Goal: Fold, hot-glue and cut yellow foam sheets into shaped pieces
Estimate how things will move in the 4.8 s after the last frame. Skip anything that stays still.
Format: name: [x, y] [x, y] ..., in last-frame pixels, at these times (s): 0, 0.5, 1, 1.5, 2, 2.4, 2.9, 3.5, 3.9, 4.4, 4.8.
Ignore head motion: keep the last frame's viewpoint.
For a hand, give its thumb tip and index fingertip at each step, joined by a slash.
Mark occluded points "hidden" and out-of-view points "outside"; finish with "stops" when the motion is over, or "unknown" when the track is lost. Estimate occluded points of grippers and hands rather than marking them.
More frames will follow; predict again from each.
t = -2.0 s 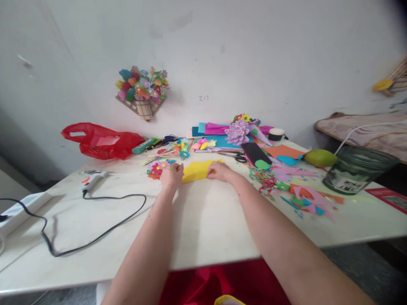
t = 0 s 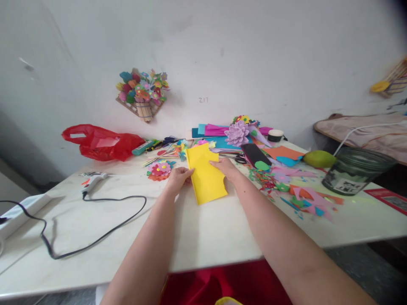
yellow foam sheet: [206, 174] [207, 173] [209, 169] [205, 165] [206, 165] [208, 166] [208, 167] [207, 169] [203, 172] [203, 174] [203, 176]
left hand: [196, 170]/[191, 175] [199, 174]/[193, 178] [201, 176]/[196, 179] [198, 173]/[193, 176] [201, 178]/[193, 179] [201, 182]/[196, 177] [200, 179]/[196, 178] [195, 177]/[193, 181] [191, 177]/[190, 181] [193, 178]/[191, 182] [191, 174]/[185, 176]
right hand: [209, 163]/[208, 163] [213, 158]/[211, 159] [218, 153]/[218, 158] unknown

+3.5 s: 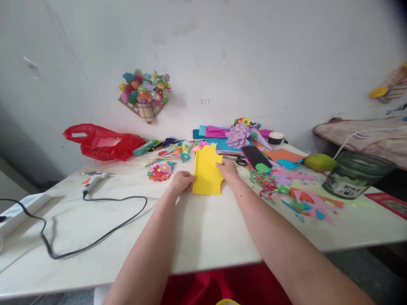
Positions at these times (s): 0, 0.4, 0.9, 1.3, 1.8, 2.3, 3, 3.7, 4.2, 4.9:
yellow foam sheet: [208, 170] [204, 174] [204, 175] [204, 177] [201, 178] stops
white hot glue gun with black cord: [93, 181] [93, 181] [93, 181] [93, 181] [93, 181] [91, 183] [86, 183] [183, 144] [227, 141] [213, 156]
left hand: [196, 178]/[194, 182] [192, 178]/[191, 182] [193, 179]/[191, 183] [192, 175]/[186, 177] [165, 164]/[164, 164] [115, 178]/[110, 176] [91, 191]/[88, 192] [181, 158]/[182, 155] [192, 191]/[190, 172] [190, 178]/[188, 177]
right hand: [216, 164]/[216, 166] [215, 165]/[218, 156] [214, 169]/[213, 164] [206, 170]/[208, 163] [196, 180]/[197, 170] [184, 187]/[181, 182] [148, 199]/[131, 196] [177, 147]/[179, 151] [215, 148]/[218, 148] [205, 167]/[207, 162]

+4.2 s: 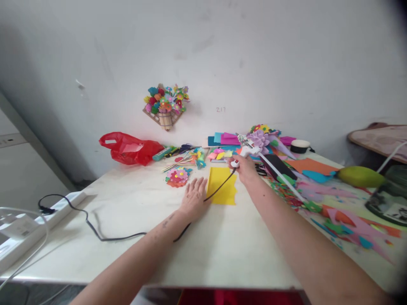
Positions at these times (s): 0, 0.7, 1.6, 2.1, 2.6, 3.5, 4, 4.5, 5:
yellow foam sheet: [222, 186] [217, 188] [216, 189] [215, 192] stops
white hot glue gun with black cord: [247, 150] [232, 165] [230, 166] [233, 167] [234, 168] [230, 167] stops
left hand: [208, 199]/[207, 180] [206, 185]/[204, 184] stops
right hand: [232, 156]/[236, 156] [222, 174]/[223, 170] [220, 170]/[222, 172] [223, 170]/[227, 174] [225, 173]/[228, 176] [223, 172]/[226, 176] [222, 170]/[225, 175] [221, 171]/[225, 175] [220, 173]/[224, 177]

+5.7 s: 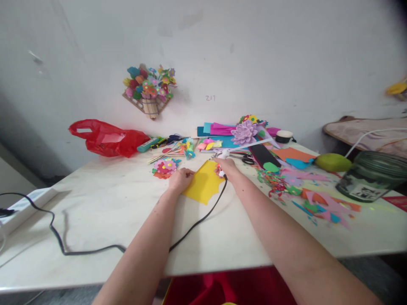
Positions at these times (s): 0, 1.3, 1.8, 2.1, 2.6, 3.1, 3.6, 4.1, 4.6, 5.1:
white hot glue gun with black cord: [221, 157] [220, 156] [219, 157] [218, 157] [218, 157] [216, 158] [218, 158] [218, 158] [215, 159] [213, 159]
left hand: [192, 176]/[194, 174] [192, 176]/[194, 174] [192, 176]/[194, 174] [192, 176]/[194, 174] [192, 176]/[194, 174] [193, 175]/[194, 174] [184, 181]/[185, 180] stops
right hand: [214, 159]/[216, 163] [211, 160]/[215, 164] [211, 160]/[214, 164] [209, 161]/[213, 165] [209, 163]/[213, 167] [207, 164]/[213, 168] [210, 161]/[212, 166] [208, 161]/[211, 167] [207, 164]/[210, 168] [206, 166]/[210, 170]

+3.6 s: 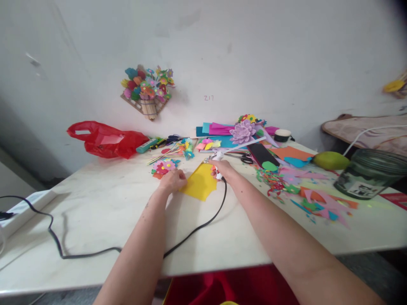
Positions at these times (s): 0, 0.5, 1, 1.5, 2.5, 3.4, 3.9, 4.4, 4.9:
right hand: [209, 161]/[211, 166] [207, 161]/[210, 167] [206, 164]/[209, 168] [205, 166]/[209, 170] [205, 163]/[209, 169] [203, 167]/[206, 171] [205, 164]/[208, 170] stops

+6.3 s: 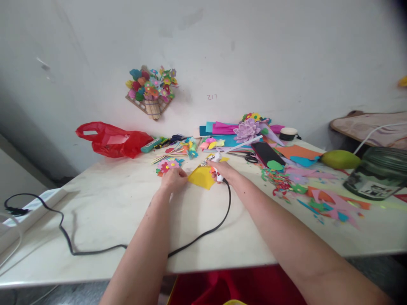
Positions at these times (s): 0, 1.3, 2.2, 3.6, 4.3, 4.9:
left hand: [185, 178]/[186, 178] [184, 179]/[185, 178] [184, 179]/[185, 177] [185, 179]/[186, 178] [188, 177]/[189, 181] [194, 173]/[196, 171]
right hand: [207, 161]/[210, 169] [203, 165]/[210, 174] [200, 168]/[208, 176] [208, 158]/[211, 166] stops

